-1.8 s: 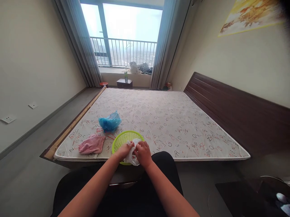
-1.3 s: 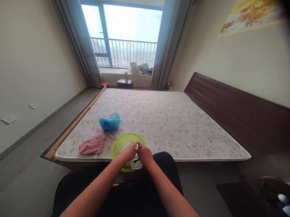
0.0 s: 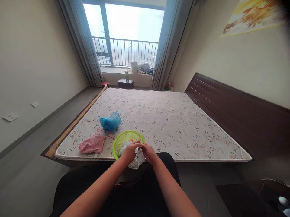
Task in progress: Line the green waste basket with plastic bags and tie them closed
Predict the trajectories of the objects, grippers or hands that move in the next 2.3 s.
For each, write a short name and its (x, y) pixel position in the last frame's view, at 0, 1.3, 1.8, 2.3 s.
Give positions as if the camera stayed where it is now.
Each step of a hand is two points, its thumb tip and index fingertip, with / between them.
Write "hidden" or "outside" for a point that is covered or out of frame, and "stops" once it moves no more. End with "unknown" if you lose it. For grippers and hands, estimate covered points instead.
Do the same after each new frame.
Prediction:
white plastic bag with orange print: (135, 156) (135, 152) (135, 147) (134, 146)
left hand: (139, 147)/(143, 145) (136, 148)/(139, 146) (129, 149)/(134, 145) (128, 144)/(132, 142)
right hand: (140, 144)/(139, 145) (148, 140)/(151, 141) (159, 140)/(162, 141) (162, 139)/(163, 140)

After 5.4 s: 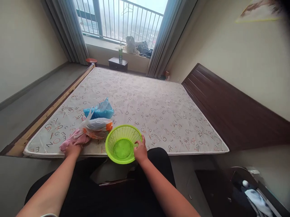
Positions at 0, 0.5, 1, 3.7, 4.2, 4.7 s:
green plastic basket: (124, 144) (125, 144) (123, 146) (137, 158) stops

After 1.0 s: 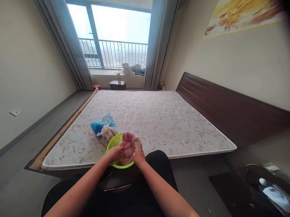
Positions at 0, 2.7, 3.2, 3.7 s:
green plastic basket: (123, 150) (136, 159) stops

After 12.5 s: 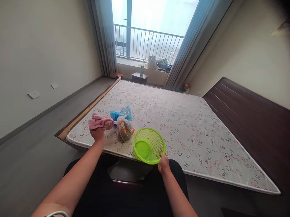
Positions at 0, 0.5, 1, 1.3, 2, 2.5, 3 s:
green plastic basket: (149, 146) (162, 143) (161, 139) stops
white plastic bag with orange print: (125, 129) (125, 129) (130, 132) (135, 138) (135, 155) (130, 154) (130, 157)
pink cloth: (100, 122) (101, 127) (101, 131) stops
right hand: (159, 154)/(159, 150) (170, 152)/(171, 150) (172, 156)/(169, 153) (144, 159)/(145, 155) (140, 154)/(140, 154) (148, 150)/(149, 155) (150, 151)/(150, 156)

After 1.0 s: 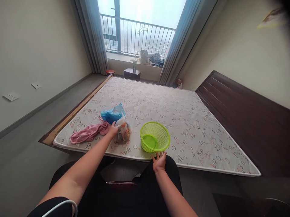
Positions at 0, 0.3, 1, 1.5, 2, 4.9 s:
white plastic bag with orange print: (122, 131) (128, 137) (128, 156) (123, 155) (123, 158) (113, 166)
left hand: (122, 126)/(118, 121) (125, 140)/(126, 135) (132, 158)/(134, 150) (105, 143)/(107, 142) (107, 143)/(108, 143) (75, 124)/(71, 122)
right hand: (166, 153)/(163, 149) (138, 158)/(139, 154) (133, 154)/(133, 153) (141, 149)/(143, 154) (143, 150)/(144, 154) (130, 167)/(131, 165)

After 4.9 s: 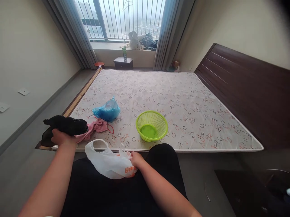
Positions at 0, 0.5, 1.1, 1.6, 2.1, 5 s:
white plastic bag with orange print: (112, 162) (114, 164) (105, 177) (112, 143) (118, 136) (121, 135)
black plastic bag: (65, 127) (118, 115) (125, 114) stops
left hand: (61, 128)/(58, 127) (117, 116)/(116, 116) (117, 157)/(118, 158) (105, 117)/(101, 114) (125, 141)/(120, 133) unknown
right hand: (130, 160)/(130, 159) (131, 160)/(131, 159) (127, 151)/(124, 150) (134, 146)/(133, 144) (129, 150)/(131, 142) (130, 147)/(128, 145)

